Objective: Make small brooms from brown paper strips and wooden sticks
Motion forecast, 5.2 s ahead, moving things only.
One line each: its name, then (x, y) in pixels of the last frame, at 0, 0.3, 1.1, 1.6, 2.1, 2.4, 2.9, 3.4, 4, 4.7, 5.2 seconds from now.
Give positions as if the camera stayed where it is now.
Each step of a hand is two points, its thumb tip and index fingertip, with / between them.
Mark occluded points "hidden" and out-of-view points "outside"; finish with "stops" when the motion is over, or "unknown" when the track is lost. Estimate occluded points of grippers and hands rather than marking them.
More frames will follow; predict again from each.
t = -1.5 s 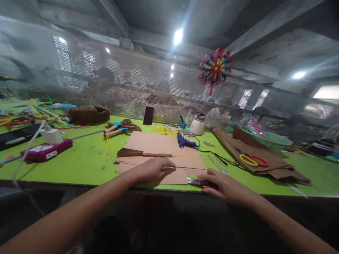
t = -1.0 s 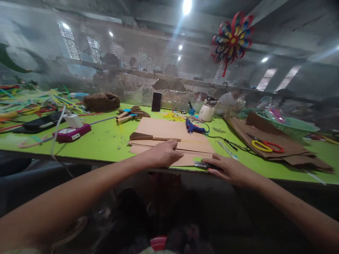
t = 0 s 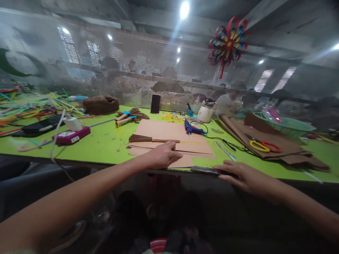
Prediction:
orange and black utility knife: (208, 170) (211, 168) (210, 173) (212, 176) (209, 180) (208, 180) (208, 183) (201, 183) (195, 184) (187, 185) (185, 183)
small tan paper piece: (183, 162) (183, 162) (182, 164) (186, 167) (186, 169) (185, 167) (186, 169) (186, 168) (185, 170) (180, 170) (180, 169)
left hand: (179, 159)/(182, 159) (180, 158)/(182, 156) (179, 158)/(181, 158) (179, 162)/(180, 162) (180, 167)/(182, 169) (180, 166)/(181, 169) (179, 166)/(177, 170) (180, 166)/(176, 170) (180, 167)/(178, 170) (173, 165)/(177, 168) (171, 164)/(172, 165)
right hand: (222, 177)/(212, 170) (222, 175)/(213, 167) (208, 178)/(201, 169) (213, 182)/(205, 173) (214, 186)/(206, 175) (211, 186)/(203, 175) (213, 189)/(206, 178) (206, 191)/(199, 181) (198, 192)/(192, 182) (192, 190)/(185, 182) (189, 190)/(183, 180)

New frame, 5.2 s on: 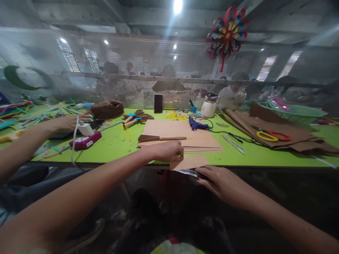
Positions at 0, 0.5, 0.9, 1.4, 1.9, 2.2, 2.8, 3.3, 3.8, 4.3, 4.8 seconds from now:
orange and black utility knife: (196, 175) (193, 177) (197, 187) (234, 127) (237, 129) stops
small tan paper piece: (189, 163) (189, 164) (190, 163) (192, 160) (195, 128) (186, 119) (208, 114) (213, 114) (218, 114) (222, 113) hidden
left hand: (181, 159)/(182, 160) (181, 161)/(180, 161) (180, 159)/(179, 160) (182, 167)/(177, 167) (179, 132)/(187, 126) (176, 122)/(179, 107) (179, 130)/(182, 130) (178, 132)/(177, 136) stops
right hand: (201, 181)/(193, 173) (197, 183)/(195, 180) (208, 193)/(201, 186) (232, 119)/(233, 120) (199, 124)/(201, 134) (193, 120)/(201, 125) (213, 115)/(211, 119) unknown

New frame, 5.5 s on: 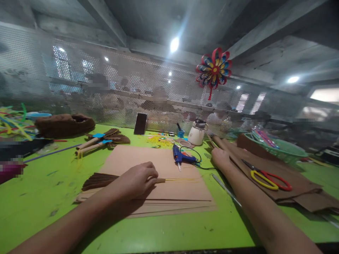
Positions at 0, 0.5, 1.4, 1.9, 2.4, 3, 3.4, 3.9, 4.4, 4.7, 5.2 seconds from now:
small tan paper piece: hidden hidden hidden hidden (225, 153) (195, 171) (192, 194) stops
left hand: (159, 180)/(157, 184) (158, 181)/(157, 187) (157, 182)/(157, 187) (157, 181)/(155, 186) (157, 183)/(155, 187) (150, 186)/(152, 188) (153, 185)/(153, 186) (177, 213)/(186, 202) (178, 217)/(178, 207) (178, 221)/(180, 205) (177, 215)/(183, 199)

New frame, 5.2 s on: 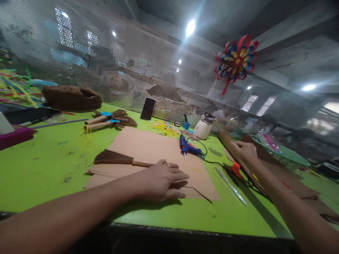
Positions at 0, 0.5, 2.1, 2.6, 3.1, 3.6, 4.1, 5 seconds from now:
small tan paper piece: (198, 183) (192, 185) (147, 193) (144, 175) (177, 193) stops
small brown paper broom with yellow loop: (133, 162) (142, 165) (148, 161) (154, 159) (141, 164) (144, 167) (144, 168) (155, 169)
left hand: (185, 197)/(190, 184) (157, 168)/(158, 167) (148, 159)/(147, 161) (151, 159)/(147, 161) (141, 163)/(141, 165) (152, 167)/(145, 169) (149, 168)/(145, 171) (160, 171)/(155, 174)
right hand: (232, 144)/(232, 147) (199, 194)/(201, 198) (152, 198)/(153, 202) (149, 181)/(147, 180) (176, 161)/(173, 158) (178, 176)/(176, 174) (181, 182)/(180, 182) (198, 176)/(197, 181)

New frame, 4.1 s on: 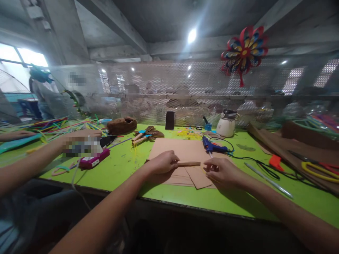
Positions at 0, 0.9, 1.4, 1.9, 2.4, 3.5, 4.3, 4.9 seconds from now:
small tan paper piece: (199, 177) (199, 177) (199, 177) (210, 174) (219, 179) (196, 171) (198, 176) (201, 173)
small brown paper broom with yellow loop: (176, 164) (184, 164) (187, 160) (188, 161) (188, 165) (202, 150) (190, 165) (189, 164)
left hand: (180, 164)/(177, 168) (189, 165)/(185, 169) (189, 161)/(187, 165) (190, 164)/(187, 167) (193, 165)/(191, 168) (201, 150)/(198, 153) (192, 167)/(190, 172) (194, 165)/(194, 166)
right hand: (209, 173)/(208, 174) (224, 168)/(225, 173) (214, 167)/(208, 157) (214, 162)/(218, 165) (222, 168)/(221, 168) (201, 183)/(200, 183) (202, 182)/(205, 188) (213, 170)/(214, 173)

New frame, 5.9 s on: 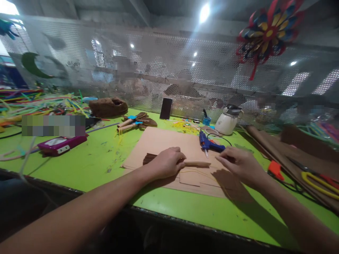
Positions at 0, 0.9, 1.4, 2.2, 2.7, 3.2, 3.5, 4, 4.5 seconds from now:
small tan paper piece: (191, 178) (191, 178) (191, 178) (191, 178) (191, 178) (191, 178) (191, 178) (187, 172) (185, 173)
right hand: (217, 157)/(218, 163) (207, 171)/(206, 171) (206, 173)/(205, 174) (209, 167)/(210, 171) (222, 155)/(216, 154) (197, 179)/(203, 189) (195, 179)/(200, 188) stops

